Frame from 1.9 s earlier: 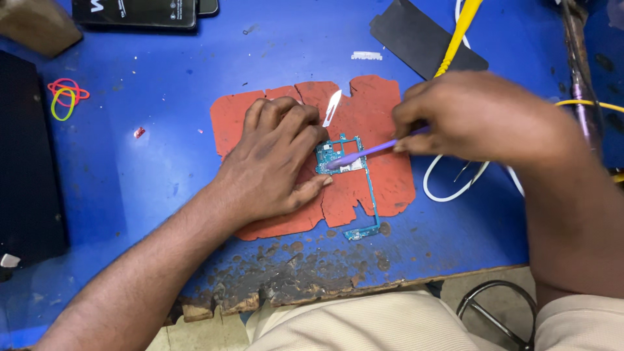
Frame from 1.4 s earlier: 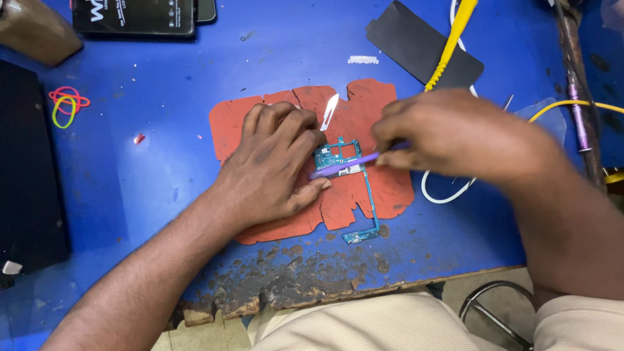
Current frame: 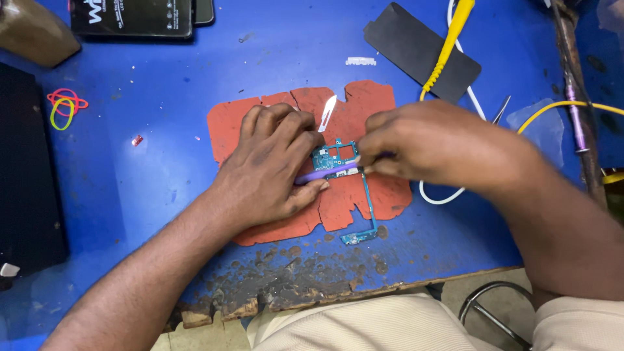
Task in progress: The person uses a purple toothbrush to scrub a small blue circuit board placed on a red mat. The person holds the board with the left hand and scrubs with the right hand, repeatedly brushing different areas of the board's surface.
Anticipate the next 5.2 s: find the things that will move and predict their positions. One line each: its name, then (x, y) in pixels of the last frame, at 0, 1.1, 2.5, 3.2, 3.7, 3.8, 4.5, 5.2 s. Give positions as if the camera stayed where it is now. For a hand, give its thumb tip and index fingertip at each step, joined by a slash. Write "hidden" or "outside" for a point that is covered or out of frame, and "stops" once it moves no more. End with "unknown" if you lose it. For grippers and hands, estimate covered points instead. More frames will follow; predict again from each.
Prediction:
purple toothbrush: (344, 168) (362, 158) (357, 146) (363, 138) (357, 143) (368, 137) (358, 140) (347, 149)
right hand: (378, 175)/(367, 162) (384, 167)/(375, 152) (382, 156)/(375, 143) (384, 150)/(381, 139) (384, 151)/(376, 140) (388, 148)/(382, 134) (388, 147)/(379, 137) (382, 156)/(373, 144)

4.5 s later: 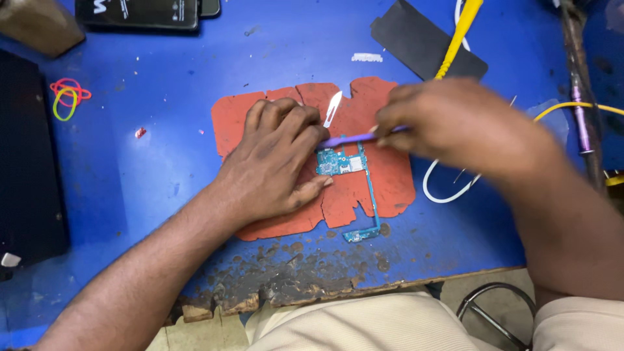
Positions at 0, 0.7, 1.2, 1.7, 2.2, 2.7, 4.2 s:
purple toothbrush: (365, 137) (353, 145) (364, 149) (364, 159) (349, 166) (375, 152) (367, 160)
right hand: (395, 144)/(386, 133) (389, 153)/(380, 141) (387, 161)/(381, 145) (390, 171)/(379, 155) (388, 174)/(386, 159) (394, 162)/(387, 149) (394, 170)/(384, 156)

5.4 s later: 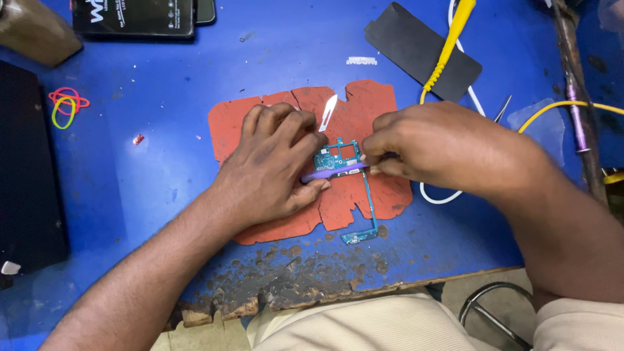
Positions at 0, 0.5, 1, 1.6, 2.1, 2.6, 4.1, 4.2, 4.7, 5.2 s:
purple toothbrush: (349, 168) (371, 154) (351, 167) (348, 169) (373, 155) (353, 166) (358, 155) (345, 162) (358, 161) (366, 159)
right hand: (387, 169)/(379, 155) (391, 167)/(384, 153) (389, 173)/(382, 157) (381, 175)/(376, 160) (393, 166)/(388, 151) (393, 168)/(387, 156) (385, 162)/(375, 146) (386, 164)/(383, 153) (379, 167)/(367, 152) (386, 170)/(383, 155)

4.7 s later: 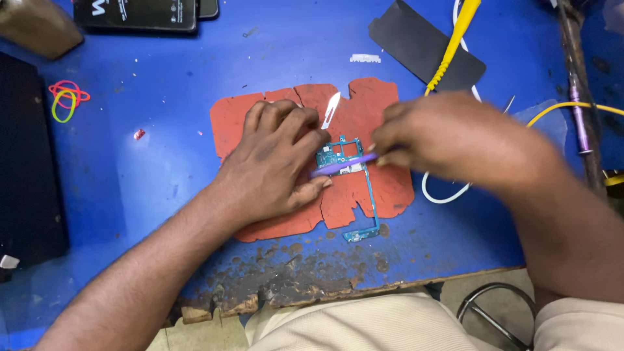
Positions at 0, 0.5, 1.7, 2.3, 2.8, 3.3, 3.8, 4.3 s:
purple toothbrush: (360, 160) (368, 157) (290, 121) (288, 145) (297, 150) (294, 146) (288, 141) (301, 156)
left hand: (324, 187)/(323, 138) (324, 187)/(323, 136) (279, 126)/(285, 106) (274, 141)/(269, 140) (271, 147)/(277, 147) (264, 146)/(278, 141) (265, 145)/(279, 142) (276, 161)/(290, 148)
right hand: (381, 165)/(369, 151) (388, 169)/(385, 154) (369, 113)/(373, 91) (363, 131)/(363, 115) (359, 176)/(345, 138) stops

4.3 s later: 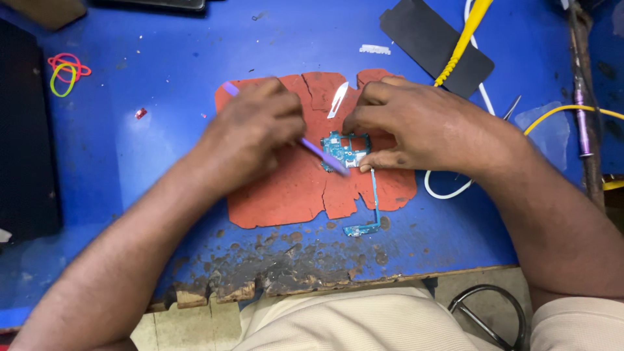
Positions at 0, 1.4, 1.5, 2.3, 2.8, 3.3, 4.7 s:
left hand: (281, 149)/(297, 136) (281, 148)/(301, 137) (277, 152)/(302, 139) (278, 145)/(296, 137) (275, 147)/(301, 137) (274, 137)/(301, 129) (273, 145)/(300, 134)
right hand: (362, 170)/(349, 131) (374, 163)/(344, 134) (372, 167)/(343, 136) stops

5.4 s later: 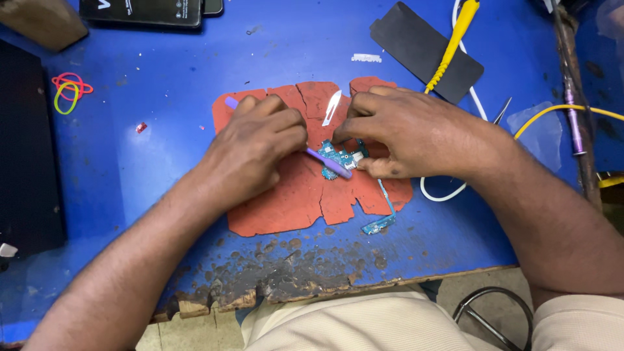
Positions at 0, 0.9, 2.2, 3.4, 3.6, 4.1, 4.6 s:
purple toothbrush: (312, 153) (301, 144) (309, 150) (293, 136) (309, 154) (302, 148) (294, 141)
left hand: (267, 162)/(293, 145) (269, 149)/(288, 137) (273, 156)/(296, 139) (264, 144)/(290, 132) (269, 157)/(293, 145) (263, 154)/(285, 146) (263, 146)/(284, 140)

